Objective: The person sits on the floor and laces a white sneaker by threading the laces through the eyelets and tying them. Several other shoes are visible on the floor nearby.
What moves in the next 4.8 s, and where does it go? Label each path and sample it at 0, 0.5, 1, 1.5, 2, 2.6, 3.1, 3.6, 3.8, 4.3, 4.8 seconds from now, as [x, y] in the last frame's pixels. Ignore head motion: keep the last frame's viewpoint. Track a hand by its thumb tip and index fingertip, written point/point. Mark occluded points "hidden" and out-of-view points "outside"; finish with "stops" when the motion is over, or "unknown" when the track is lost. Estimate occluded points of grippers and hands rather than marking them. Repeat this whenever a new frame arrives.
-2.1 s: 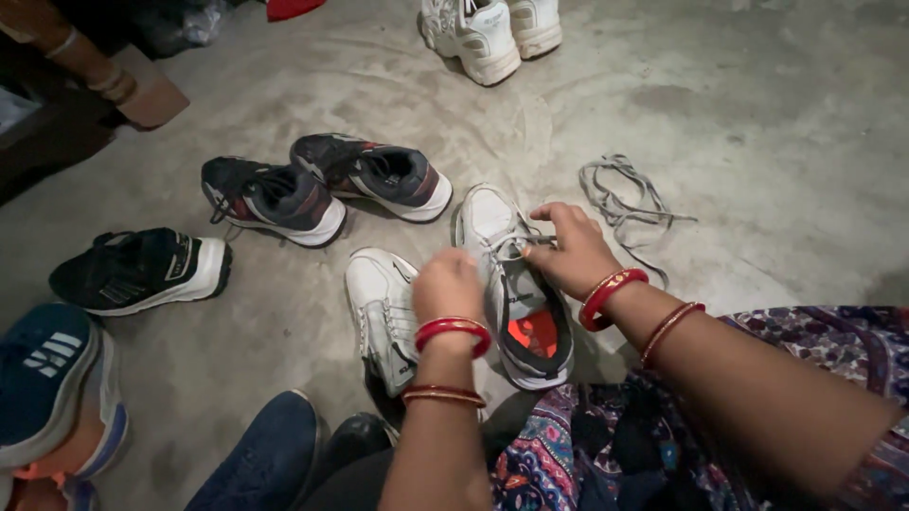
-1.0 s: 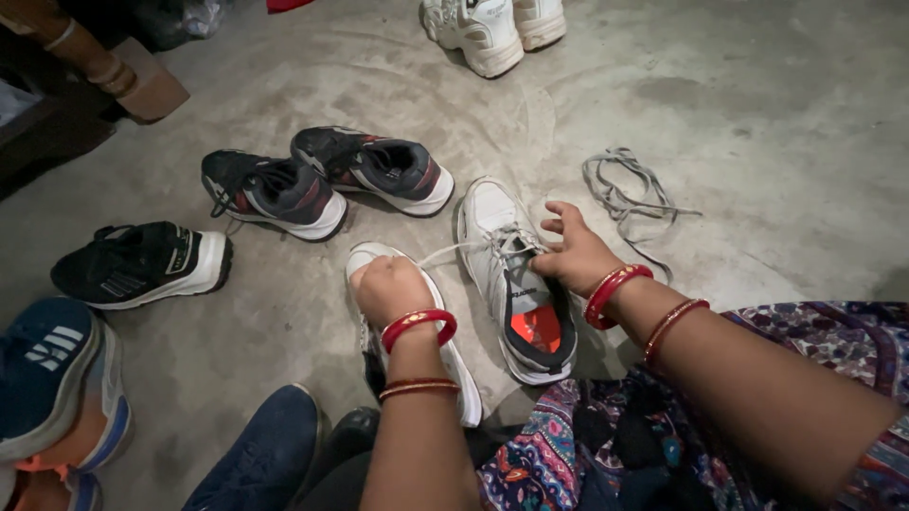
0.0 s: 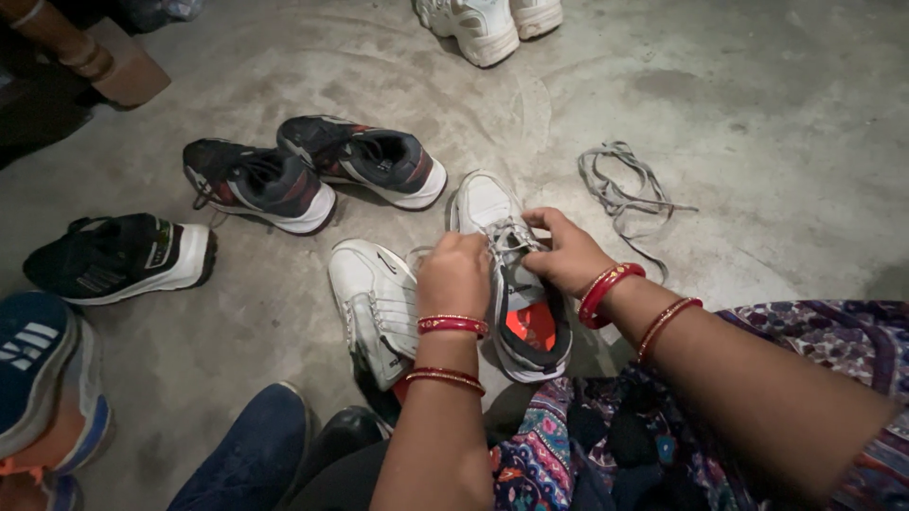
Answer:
grey shoelace of the white sneaker: [506, 240] [497, 245] [495, 247] [502, 247] [492, 247] [504, 236] [479, 228] [472, 234] [472, 235] [493, 236] [512, 239]
left hand: [485, 251]/[484, 241] [458, 250]/[473, 258] [477, 261]/[469, 246] [468, 270]/[474, 262] [441, 259]/[440, 250] [494, 234]/[496, 218] [371, 228]/[372, 232] [366, 231]/[339, 207] [448, 227]/[408, 185] [454, 226]/[451, 212] [508, 227]/[507, 213]
right hand: [526, 260]/[521, 215] [531, 252]/[526, 208] [528, 257]/[523, 213] [528, 258]/[532, 242] [528, 262]/[535, 245] [508, 247]/[498, 200] [545, 222]/[537, 213] [527, 227]/[517, 200] [504, 243]/[488, 224] [530, 206]/[526, 204] [512, 232]/[502, 173]

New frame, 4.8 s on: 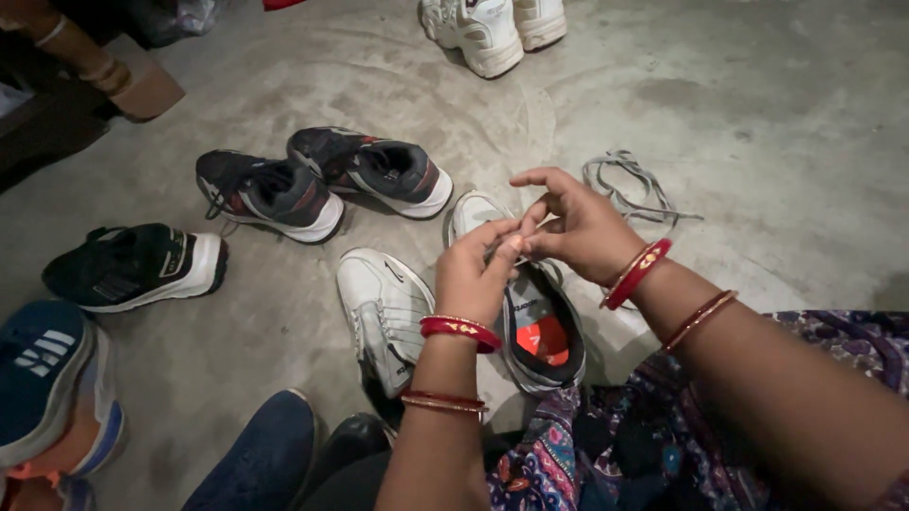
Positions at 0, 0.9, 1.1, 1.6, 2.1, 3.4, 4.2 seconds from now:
left hand: [516, 238]/[516, 224] [510, 255]/[499, 256] [506, 248]/[496, 253] [512, 248]/[503, 253] [518, 249]/[504, 252] [512, 243]/[506, 245] [475, 235]/[479, 231]
right hand: [520, 243]/[511, 183] [537, 252]/[530, 245] [539, 254]/[528, 241] [536, 256]/[526, 239] [533, 256]/[523, 247] [536, 257]/[523, 238] [605, 195]/[603, 173]

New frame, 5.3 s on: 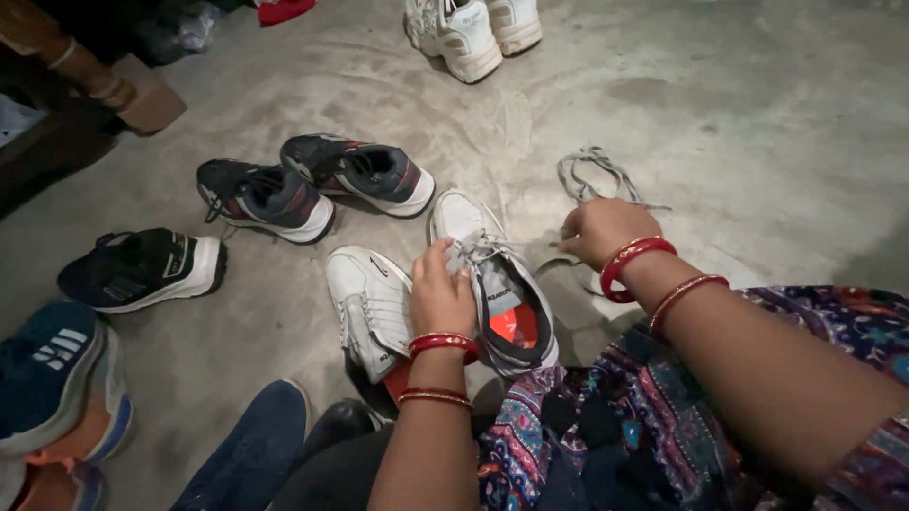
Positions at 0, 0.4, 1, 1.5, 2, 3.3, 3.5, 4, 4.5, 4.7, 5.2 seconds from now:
white sneaker with orange insole: [493, 281] [493, 280] [500, 276] [502, 280] [504, 278] [503, 282] [502, 283] [501, 284] [504, 284] [504, 284] [514, 289]
left hand: [463, 271]/[448, 239] [468, 258]/[466, 241] [486, 247]/[485, 237] [492, 252]/[490, 243] [494, 248]/[492, 243] [488, 251]/[491, 240] [460, 251]/[476, 232] [469, 244]/[477, 234] [495, 249]/[489, 244] [501, 252]/[495, 243] [488, 247]/[485, 235]
right hand: [568, 249]/[572, 240] [573, 229]/[585, 238] [511, 247]/[509, 233] [511, 236]/[516, 236] [515, 248]/[513, 236] [516, 238]/[531, 257] [513, 239]/[535, 257] [518, 245]/[523, 251] [517, 249]/[518, 249] [519, 249]/[519, 249] [519, 248]/[536, 263]

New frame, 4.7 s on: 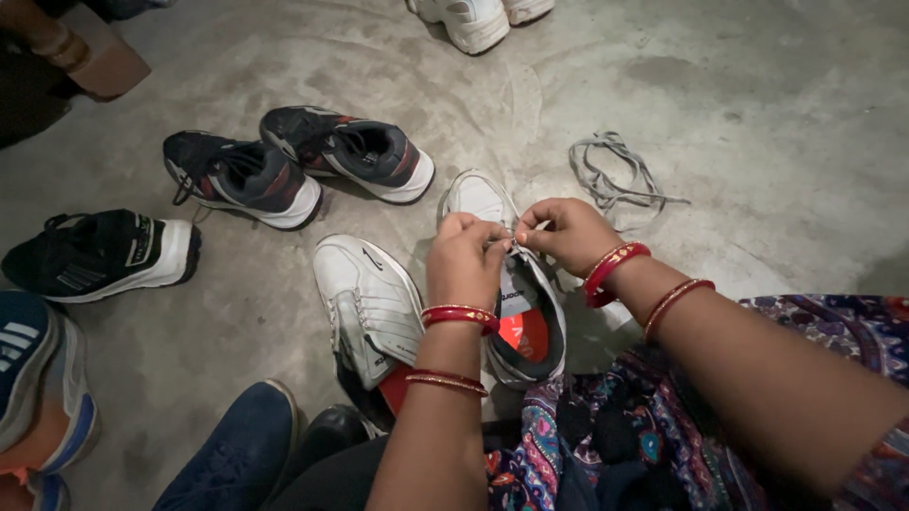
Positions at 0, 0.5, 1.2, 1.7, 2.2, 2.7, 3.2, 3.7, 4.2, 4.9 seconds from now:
grey shoelace of the white sneaker: [511, 238] [515, 241] [509, 245] [515, 243] [497, 245] [498, 268] [492, 267] stops
left hand: [507, 244]/[502, 235] [493, 238]/[489, 225] [488, 254]/[479, 238] [503, 280]/[475, 235] [481, 245]/[483, 274] [461, 270]/[472, 278] [476, 289]/[477, 296] [482, 296]/[471, 307] [478, 265]/[475, 289] [470, 270]/[452, 285]
right hand: [524, 240]/[524, 240] [523, 238]/[541, 254] [529, 238]/[541, 256] [543, 237]/[545, 254] [509, 290]/[498, 275] [538, 255]/[530, 249] [529, 269]/[528, 234] [519, 283]/[521, 232] [530, 254]/[531, 257] [528, 257]/[530, 260]

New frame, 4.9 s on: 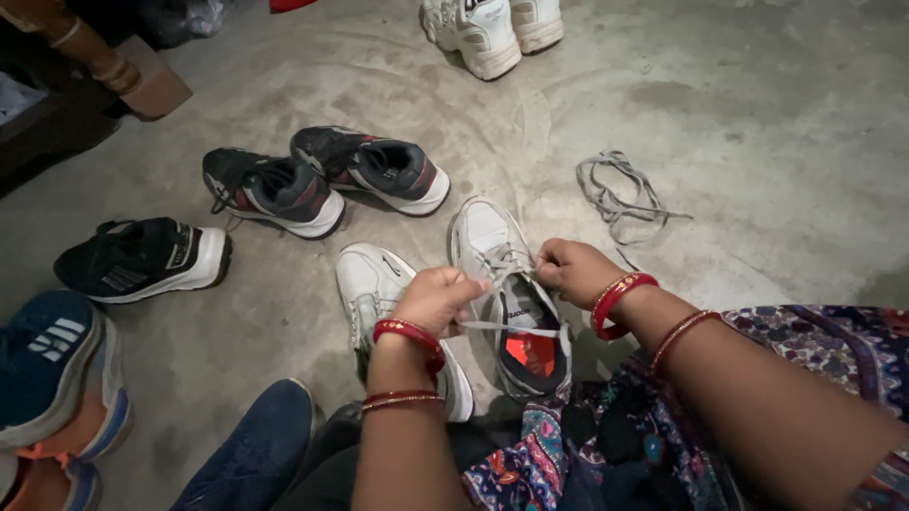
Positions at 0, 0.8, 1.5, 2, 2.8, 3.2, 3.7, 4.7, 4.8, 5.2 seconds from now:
grey shoelace of the white sneaker: [498, 278] [464, 256] [501, 235] [507, 248] [502, 266] [503, 272] [504, 271] [510, 263] [511, 263] [463, 286]
left hand: [483, 281]/[466, 295] [321, 262]/[329, 249] [441, 252]/[439, 260] [445, 259]/[452, 249] [471, 276]/[473, 276] [488, 281]/[497, 282] [499, 284]/[497, 283] [488, 282]/[479, 272] [496, 284]/[486, 283] [392, 298]/[376, 292]
right hand: [538, 271]/[541, 274] [541, 270]/[542, 267] [573, 209]/[554, 209] [613, 210]/[611, 189] [529, 273]/[528, 266] [519, 281]/[521, 272] [517, 274]/[515, 273] [529, 307]/[545, 224] [531, 306]/[548, 224] [539, 300]/[552, 229]

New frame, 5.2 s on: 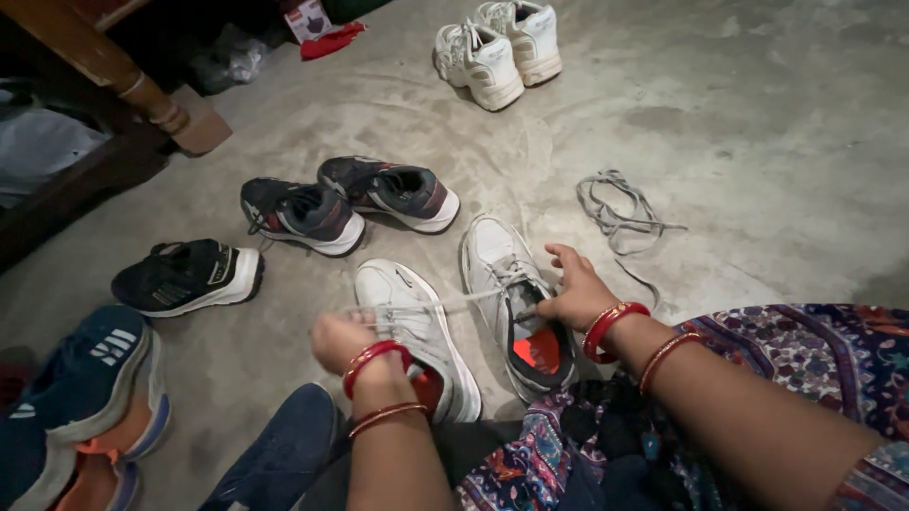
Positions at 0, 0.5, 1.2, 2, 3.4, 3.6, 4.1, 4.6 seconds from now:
grey shoelace of the white sneaker: [469, 297] [505, 277] [507, 282] [501, 283] [514, 285] [514, 274] [511, 268] [540, 257]
left hand: [404, 309]/[390, 303] [477, 291]/[476, 291] [499, 298]/[495, 291] [498, 298]/[495, 294] [504, 314]/[487, 327] [517, 310]/[498, 313] [490, 249]/[487, 248] [546, 297]/[524, 264]
right hand: [539, 308]/[549, 244] [538, 305]/[534, 258] [531, 272]/[517, 267] [514, 294]/[510, 282] [544, 284]/[550, 286] [544, 264]/[548, 271] [521, 263]/[525, 273] [540, 212]/[531, 238]

